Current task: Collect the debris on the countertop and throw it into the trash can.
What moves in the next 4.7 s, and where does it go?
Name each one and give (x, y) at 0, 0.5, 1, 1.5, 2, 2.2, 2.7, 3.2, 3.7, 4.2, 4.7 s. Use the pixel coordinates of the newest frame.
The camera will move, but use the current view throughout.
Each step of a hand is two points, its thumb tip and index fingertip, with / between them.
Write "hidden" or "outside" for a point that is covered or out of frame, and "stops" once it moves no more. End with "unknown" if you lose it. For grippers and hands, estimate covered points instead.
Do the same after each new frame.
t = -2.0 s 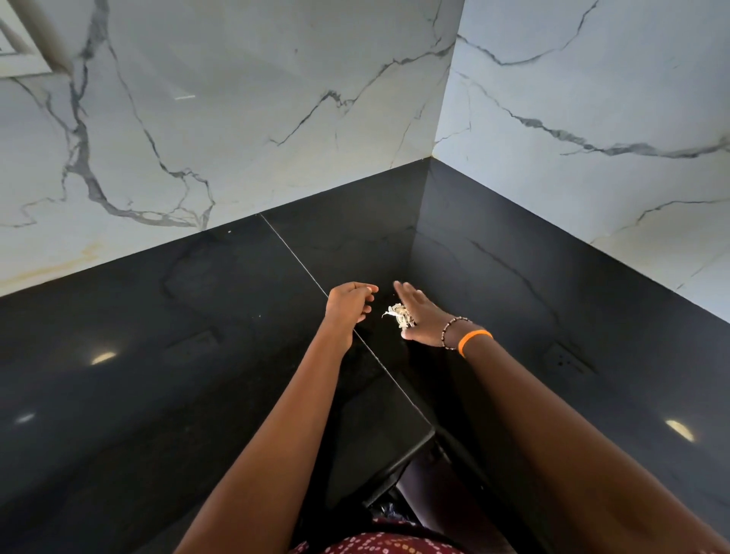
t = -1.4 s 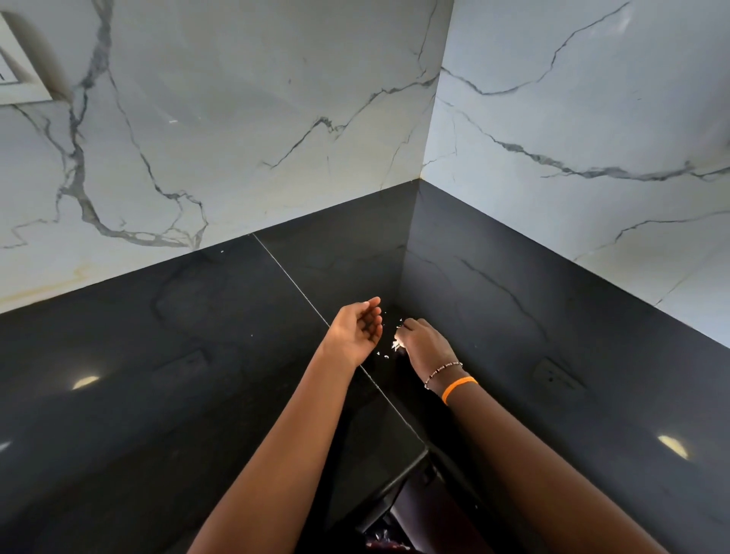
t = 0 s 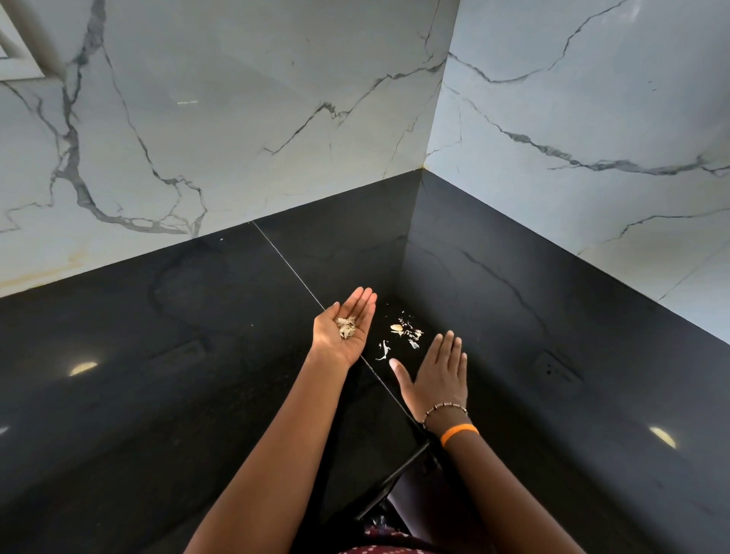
pale debris scraps: (346, 328) (343, 325) (353, 327) (352, 325) (354, 327) (361, 322) (352, 319) (339, 318) (326, 317) (349, 321) (347, 324)
left hand: (344, 305)/(369, 293) (341, 302)/(367, 288) (351, 303)/(378, 292) (349, 303)/(377, 291) (347, 307)/(375, 292) (353, 302)/(372, 291) (342, 297)/(366, 278) (331, 295)/(354, 275) (319, 294)/(341, 273) (340, 299)/(363, 280) (342, 303)/(364, 285)
right hand: (396, 359)/(442, 334) (369, 386)/(361, 344) (393, 345)/(383, 316) (400, 332)/(396, 317) (396, 298)/(394, 294) (370, 303)/(356, 303) (394, 288)/(384, 287) (376, 346)/(387, 311) (332, 346)/(335, 311) (412, 355)/(460, 332) (426, 313)/(439, 287)

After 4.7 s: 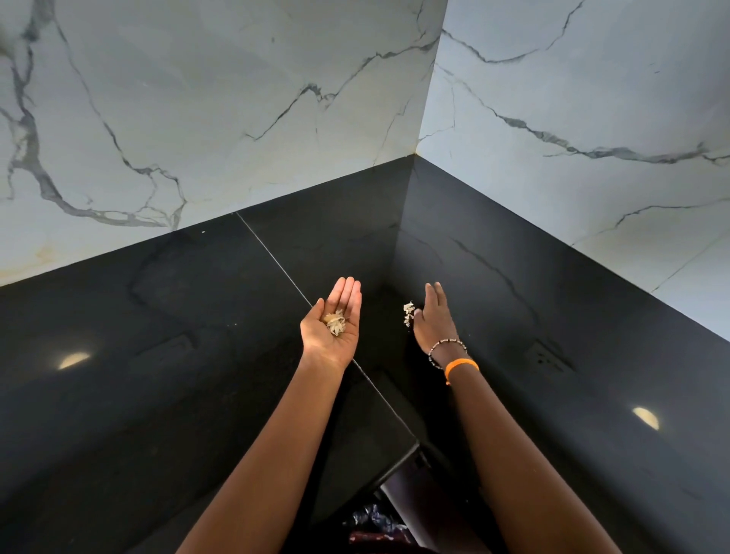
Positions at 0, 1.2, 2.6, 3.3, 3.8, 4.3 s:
pale debris scraps: (334, 323) (348, 325) (345, 326) (354, 332) stops
left hand: (328, 301)/(351, 282) (336, 305)/(361, 286) (338, 302)/(360, 282) (350, 306)/(373, 288) (351, 305)/(376, 287) (344, 308)/(367, 294)
right hand: (416, 309)/(430, 282) (361, 306)/(357, 306) (413, 349)/(448, 321) (400, 340)/(400, 325) (404, 331)/(402, 325) (365, 313)/(351, 316)

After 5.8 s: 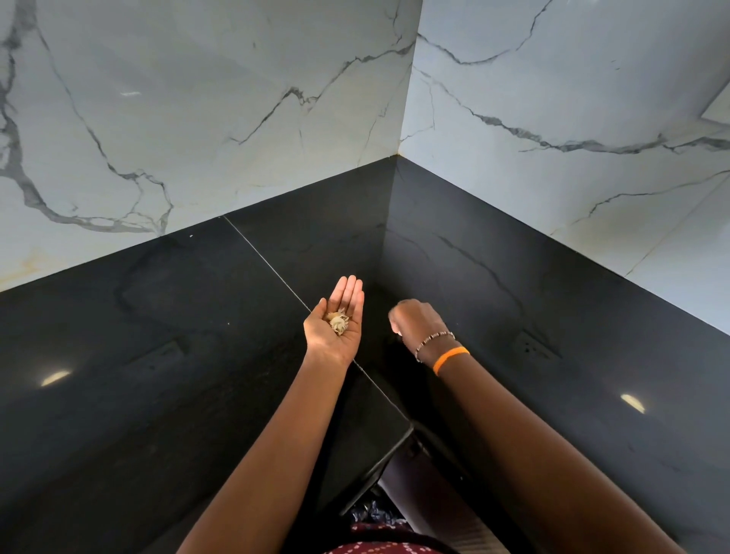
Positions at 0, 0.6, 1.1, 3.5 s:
pale debris scraps: (338, 323) (342, 325) (335, 328) outside
left hand: (330, 299)/(353, 279) (331, 301)/(355, 281) (326, 303)/(352, 285) outside
right hand: (407, 323)/(401, 323) (373, 304)/(373, 298) (387, 280)/(379, 286) outside

